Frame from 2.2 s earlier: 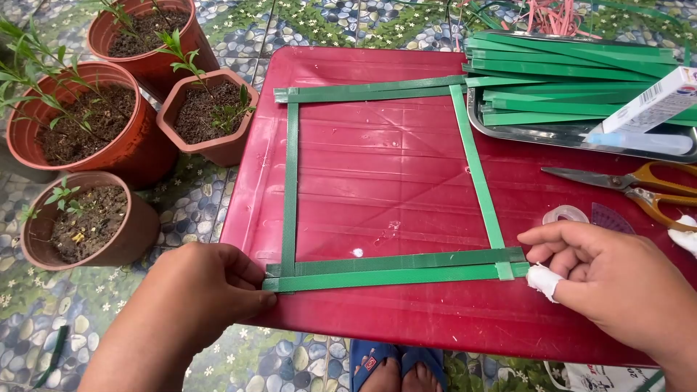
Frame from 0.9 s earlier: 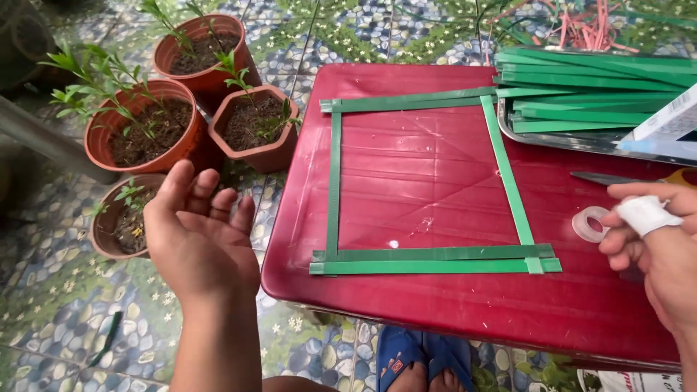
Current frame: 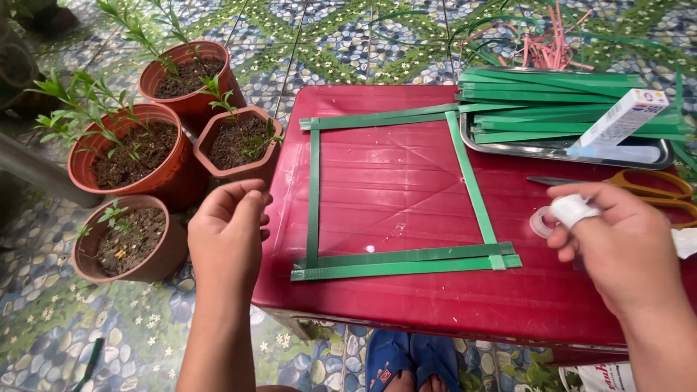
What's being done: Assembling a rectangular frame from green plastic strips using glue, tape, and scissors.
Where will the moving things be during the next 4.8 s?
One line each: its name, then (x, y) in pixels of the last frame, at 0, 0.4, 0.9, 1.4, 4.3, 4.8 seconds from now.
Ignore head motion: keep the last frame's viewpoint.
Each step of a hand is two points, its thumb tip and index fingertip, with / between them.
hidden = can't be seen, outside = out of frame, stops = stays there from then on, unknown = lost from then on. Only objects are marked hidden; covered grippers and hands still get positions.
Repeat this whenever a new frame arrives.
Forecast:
left hand: (254, 198)/(265, 187) (300, 211)/(301, 205) (417, 163)/(417, 170) (470, 131)/(458, 149) unknown
right hand: (562, 209)/(550, 194) (539, 220)/(539, 203) outside (683, 158)/(662, 167) unknown

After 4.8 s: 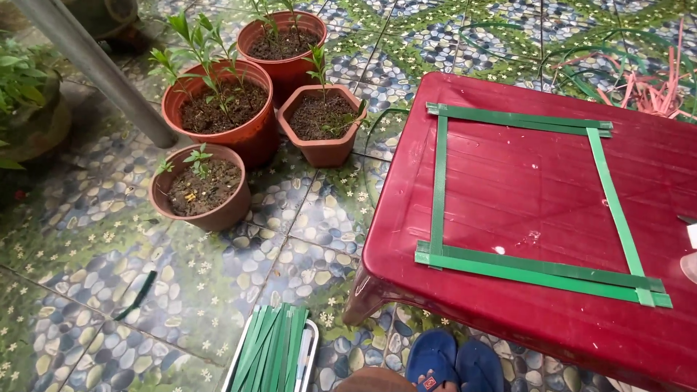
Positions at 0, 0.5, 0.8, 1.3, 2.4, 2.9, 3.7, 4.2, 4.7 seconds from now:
rectangular frame of green strips: (528, 192) (528, 192) (528, 192) (517, 195) (566, 204) stops
bright green plastic strip: (539, 280) (539, 280) (539, 280) (492, 273) (602, 296) (575, 294) (565, 297) (561, 299) (574, 289)

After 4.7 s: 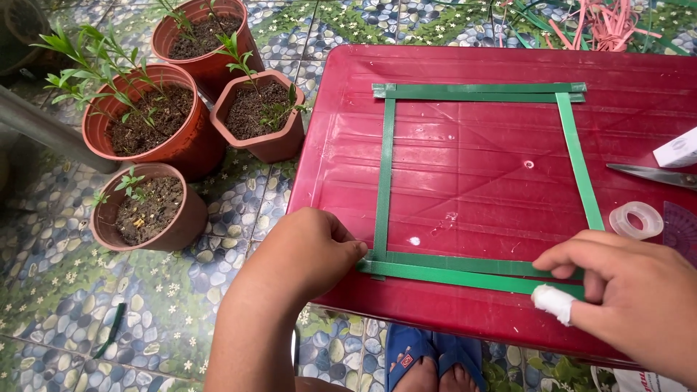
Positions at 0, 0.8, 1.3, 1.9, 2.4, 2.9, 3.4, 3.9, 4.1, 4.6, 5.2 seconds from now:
bright green plastic strip: (490, 282) (473, 298) (505, 282) (497, 283) (493, 281) (503, 275) (489, 280) stops
left hand: (364, 247)/(335, 271) (341, 266)/(349, 274) (369, 267)/(362, 272) (352, 257)/(348, 266) (353, 267)/(352, 266) (342, 267)/(350, 269) (340, 269)/(352, 271) (347, 268)/(351, 270) (346, 262)/(350, 265) (339, 265)/(350, 269) (348, 266)/(350, 269)
right hand: (543, 298)/(538, 274) (514, 323)/(511, 314) (554, 293)/(537, 272) (549, 299)/(535, 278) (543, 298)/(531, 277) (464, 297)/(443, 268) (454, 299)/(430, 274) (465, 291)/(431, 273) (471, 291)/(430, 274) (461, 296)/(433, 274) (461, 292)/(433, 274)

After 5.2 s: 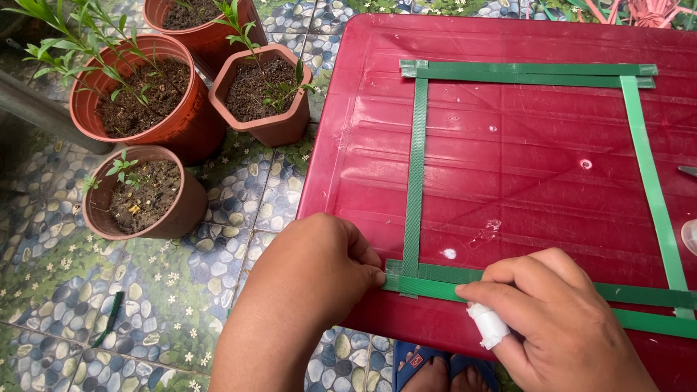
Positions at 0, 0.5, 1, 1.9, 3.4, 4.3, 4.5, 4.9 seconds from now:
white 502 glue box: outside outside outside outside outside outside outside (593, 243)
bright green plastic strip: (542, 305) (545, 306) (547, 307) (570, 318) (582, 302) (652, 318) stops
left hand: (367, 281)/(369, 284) (364, 279)/(369, 285) (382, 284)/(369, 283) (383, 285)/(375, 285) (389, 270)/(392, 257) (482, 220)/(473, 204) (496, 216)/(489, 207) (672, 289)/(644, 214)
right hand: (497, 311)/(466, 290) (480, 311)/(451, 295) (484, 309)/(448, 295) (491, 316)/(455, 291) (569, 285)/(556, 254) outside outside (557, 297)/(601, 265)

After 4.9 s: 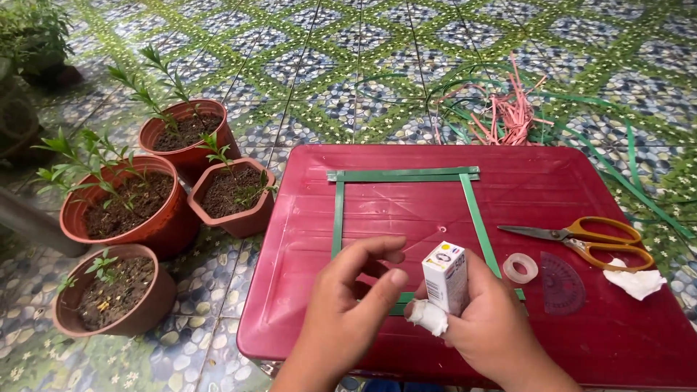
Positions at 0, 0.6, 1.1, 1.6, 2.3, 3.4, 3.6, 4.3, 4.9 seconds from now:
white 502 glue box: (446, 279) (436, 289) (440, 296) (449, 287) (447, 290) (445, 296) (447, 304) (451, 292) (459, 296)
left hand: (402, 274)/(404, 245) (435, 302)/(412, 281) (416, 315)/(401, 312) (433, 291)/(425, 291) (428, 287)/(423, 277) (428, 293)/(429, 285) (425, 305)/(442, 300) (452, 300)/(435, 283) (435, 289)/(428, 291)
right hand: (404, 307)/(428, 285) (424, 310)/(442, 274) (436, 308)/(442, 285) (438, 292)/(444, 263) (433, 294)/(436, 267) (442, 297)/(435, 279) (440, 298)/(432, 282) (451, 290)/(449, 266) (443, 283)/(453, 269)

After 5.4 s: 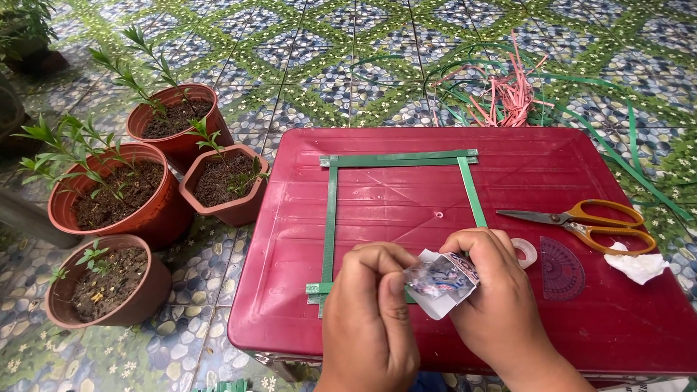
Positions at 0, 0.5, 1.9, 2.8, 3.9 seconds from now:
white 502 glue box: (450, 285) (455, 290) (442, 291) (489, 239) (494, 234)
small clear glue bottle: (433, 278) (417, 284) hidden (292, 242) (286, 243)
left hand: (391, 275)/(400, 277) (429, 278)/(431, 280) (440, 309)/(423, 312) (293, 233)/(297, 237) (313, 241)/(301, 229)
right hand: (435, 278)/(445, 254) (430, 287)/(434, 256) (440, 277)/(433, 273) (459, 257)/(465, 225) (464, 253)/(469, 230)

